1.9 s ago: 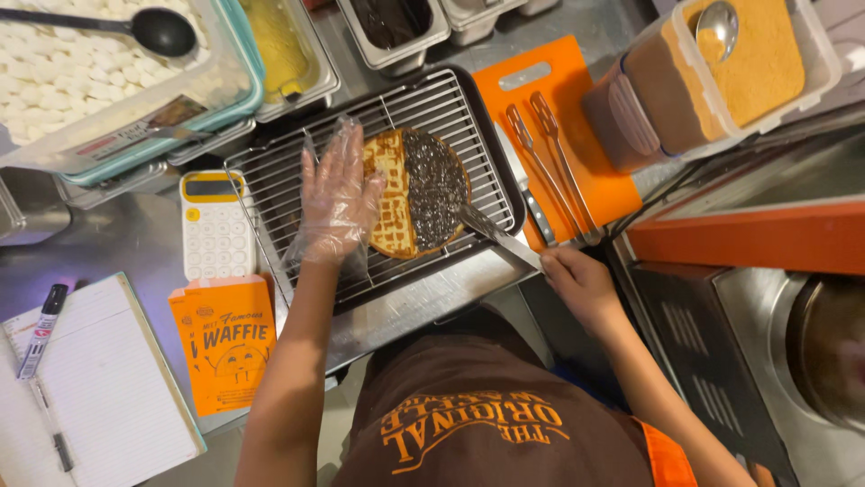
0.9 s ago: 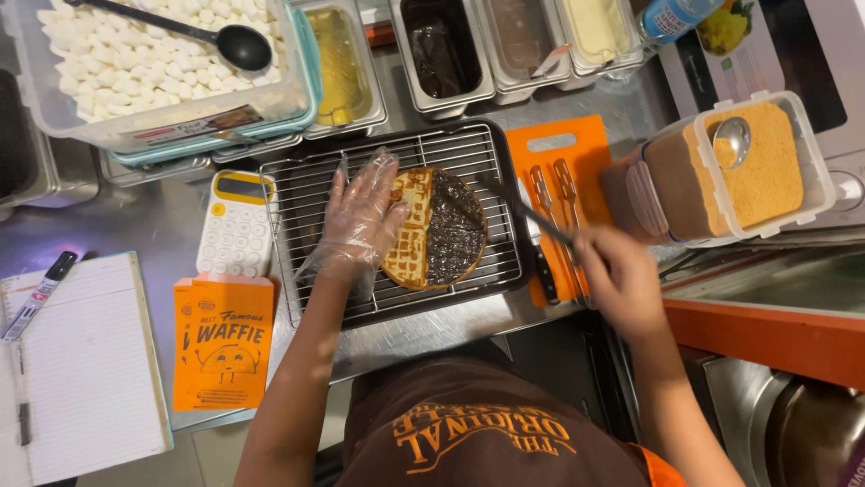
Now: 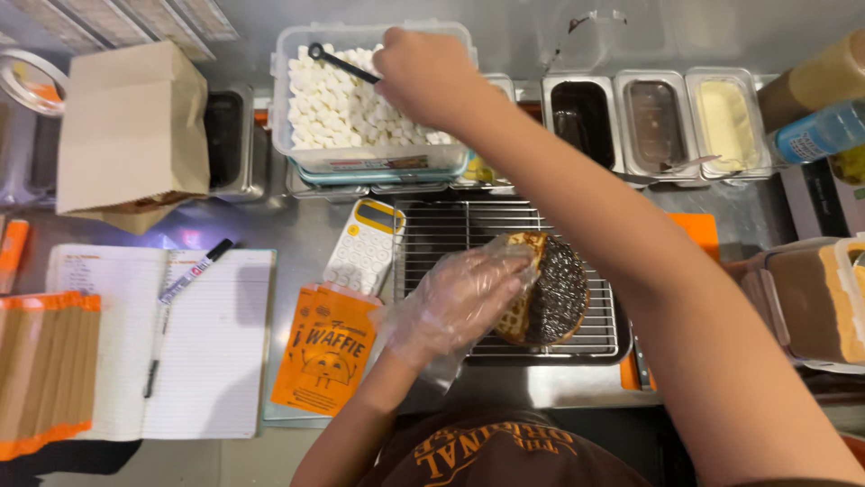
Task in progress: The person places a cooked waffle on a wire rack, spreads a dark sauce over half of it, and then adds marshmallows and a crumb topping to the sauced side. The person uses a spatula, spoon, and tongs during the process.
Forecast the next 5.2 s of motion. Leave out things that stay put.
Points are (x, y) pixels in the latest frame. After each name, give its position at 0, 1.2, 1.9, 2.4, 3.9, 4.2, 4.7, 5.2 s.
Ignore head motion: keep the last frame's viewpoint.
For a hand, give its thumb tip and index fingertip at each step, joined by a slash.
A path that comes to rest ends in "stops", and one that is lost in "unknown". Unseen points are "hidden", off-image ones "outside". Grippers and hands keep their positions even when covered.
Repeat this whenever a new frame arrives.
black measuring spoon: (359, 73) (464, 71) (468, 77) (544, 124) (588, 338) (596, 350) (593, 355) (598, 361)
scoop of mini marshmallows: hidden hidden (411, 79) (464, 100) (557, 286) stops
left hand: (514, 283)/(520, 262) (403, 115)/(394, 68) (397, 99)/(397, 66) (444, 110)/(462, 70) (495, 266)/(497, 248) (452, 275)/(451, 265) (442, 240)/(435, 241) (423, 212)/(419, 212)
right hand: (387, 91)/(396, 78) (450, 65)/(450, 73) (458, 72)/(436, 71) (544, 121)/(514, 103) (595, 363)/(599, 334) (600, 361)/(606, 330) (595, 364)/(600, 336) (602, 368)/(607, 340)

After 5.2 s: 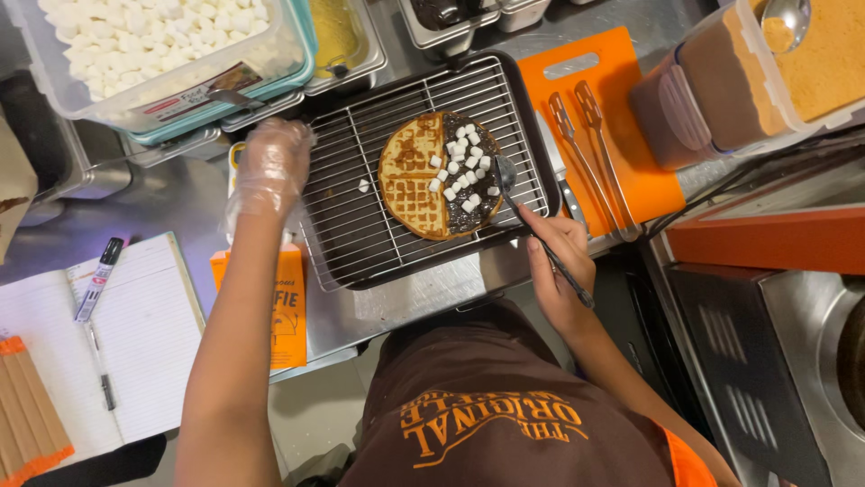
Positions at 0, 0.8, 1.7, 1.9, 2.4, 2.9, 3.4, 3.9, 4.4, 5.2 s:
black measuring spoon: (538, 233) (521, 247) (505, 168) (529, 170) (567, 175) (603, 186) (601, 184) (535, 174) (526, 187) (480, 165)
scoop of mini marshmallows: (464, 168) (464, 168) (465, 175) (466, 171) (483, 172) (483, 172) (483, 172) (483, 172) (463, 176) (458, 176)
left hand: (306, 141)/(304, 142) (440, 186)/(438, 178) (443, 153)/(438, 144) (446, 140)/(436, 128) (451, 103)/(441, 108) (491, 159)/(500, 90) (499, 110)/(490, 105) (438, 129)/(439, 127) (444, 153)/(439, 152) outside
right hand: (531, 240)/(526, 210) (512, 258)/(511, 226) (497, 184)/(491, 153) (514, 176)/(509, 146) (554, 180)/(551, 150) (603, 190)/(597, 164) (602, 189)/(593, 161) (528, 180)/(522, 153) (516, 195)/(511, 166) (482, 176)/(468, 144)

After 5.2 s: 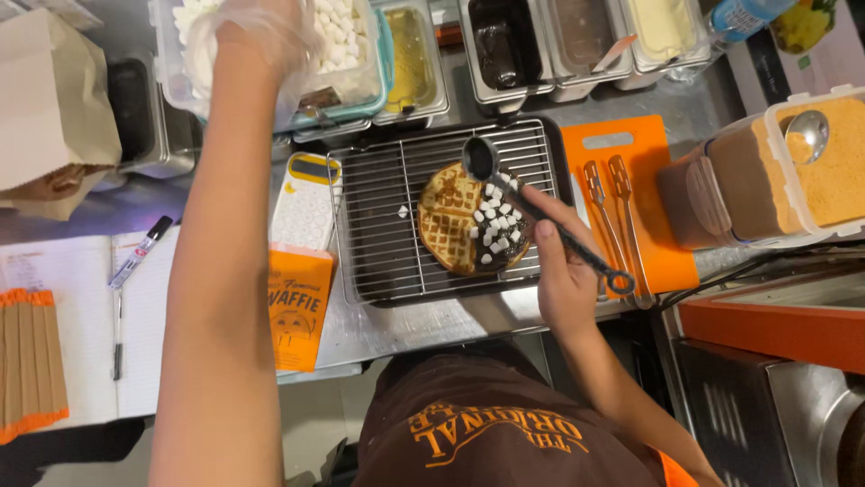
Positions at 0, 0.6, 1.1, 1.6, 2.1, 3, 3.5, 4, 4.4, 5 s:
black measuring spoon: (541, 216) (591, 256) (590, 266) (590, 272) (592, 269) (552, 265) (566, 273) (558, 267) (583, 271) (590, 277)
left hand: (301, 26)/(293, 3) (291, 24)/(296, 26) (514, 209)/(518, 201) (515, 238)/(523, 226) (537, 188)/(535, 186) (491, 201)/(490, 194) (505, 195)/(493, 201) (334, 23)/(318, 18) (342, 48)/(338, 42) (504, 179)/(519, 176)
right hand: (542, 227)/(532, 196) (589, 258)/(581, 232) (587, 269)/(579, 245) (587, 275)/(580, 251) (587, 271)/(581, 247) (546, 272)/(545, 246) (558, 277)/(558, 251) (552, 271)/(552, 242) (578, 275)/(575, 249) (586, 278)/(580, 254)

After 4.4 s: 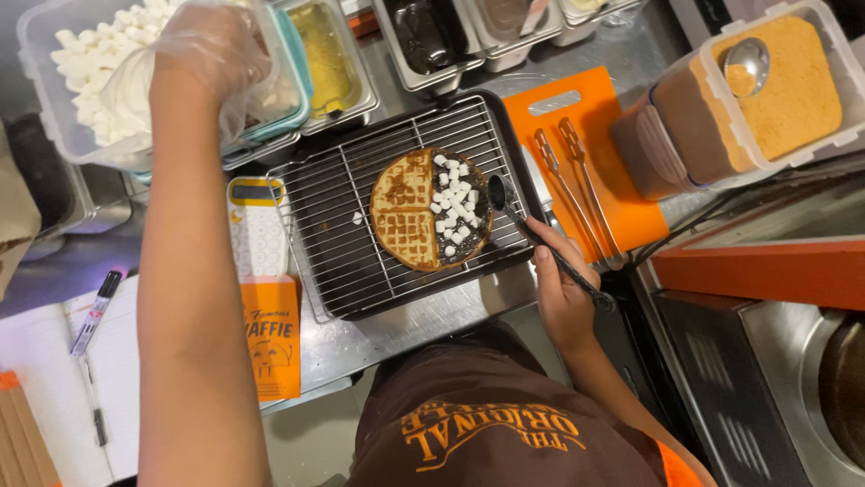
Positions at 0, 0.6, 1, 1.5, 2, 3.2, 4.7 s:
black measuring spoon: (545, 243) (553, 247) (555, 249) (562, 245) (556, 254) (551, 252) (557, 266)
left hand: (254, 53)/(249, 47) (444, 166)/(460, 160) (479, 187)/(478, 180) (495, 209)/(489, 208) (480, 197)/(465, 201) (249, 73)/(248, 62) (477, 252)/(476, 234)
right hand: (540, 249)/(533, 223) (550, 250)/(540, 226) (550, 253)/(541, 229) (558, 250)/(550, 225) (554, 258)/(545, 234) (548, 257)/(536, 232) (554, 273)/(545, 246)

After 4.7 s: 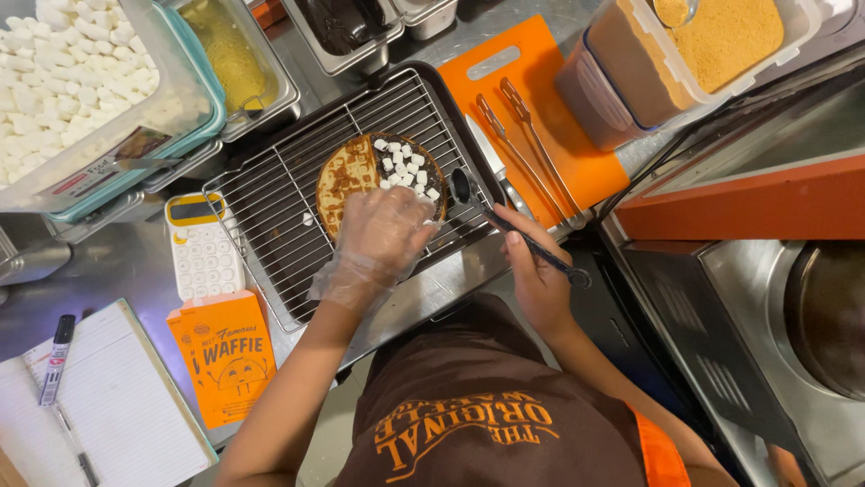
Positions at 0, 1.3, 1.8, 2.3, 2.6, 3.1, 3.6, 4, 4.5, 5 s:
black measuring spoon: (515, 230) (81, 98) stops
metal spoon: (674, 9) (674, 9) outside outside outside outside (452, 131) (394, 173) (378, 163) (371, 134)
left hand: (434, 228)/(430, 210) (305, 271)/(303, 245) (329, 259)/(332, 235) (320, 259)/(322, 238) (319, 262)/(320, 242) (330, 272)/(331, 256) (332, 274)/(330, 267) (336, 276)/(334, 262) (347, 275)/(348, 261) (346, 277)/(346, 263)

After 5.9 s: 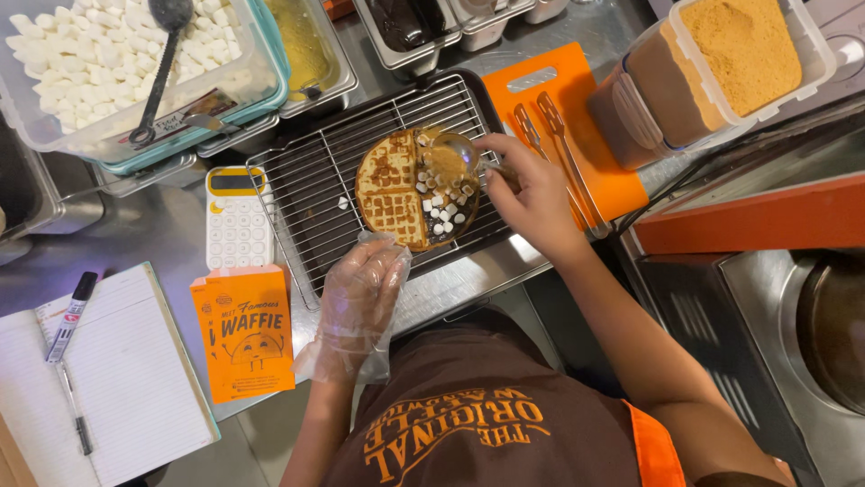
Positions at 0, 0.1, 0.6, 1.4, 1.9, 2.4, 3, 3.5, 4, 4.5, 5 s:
round waffle: (416, 189) (416, 189) (416, 189) (416, 189) (416, 189) (416, 189) (427, 187) (405, 178) (453, 182) (454, 181) (466, 177)
metal spoon: (459, 154) (463, 159) (480, 190) (476, 210) (487, 200) (494, 162) (495, 141) (768, 26) (769, 76) (790, 66) (788, 63)
scoop of mini marshmallows: (443, 198) (443, 198) (443, 198) (443, 198) (443, 198) (443, 198) (443, 198) (426, 188) hidden hidden hidden
left hand: (400, 260)/(402, 253) (403, 261)/(404, 252) (412, 264)/(413, 254) (414, 262)/(419, 255) (415, 263)/(420, 256) (384, 231)/(383, 229) (402, 200)/(355, 192) (373, 172)/(358, 143) (461, 230)/(453, 184) (469, 223)/(461, 181) (478, 199)/(467, 146)
right hand: (493, 171)/(482, 141) (496, 181)/(485, 148) (512, 209)/(503, 177) (507, 227)/(497, 198) (516, 220)/(507, 190) (519, 186)/(513, 154) (518, 167)/(517, 138) (760, 93)/(778, 64) (764, 96)/(777, 69) (738, 104)/(784, 59) (582, 179)/(585, 162)

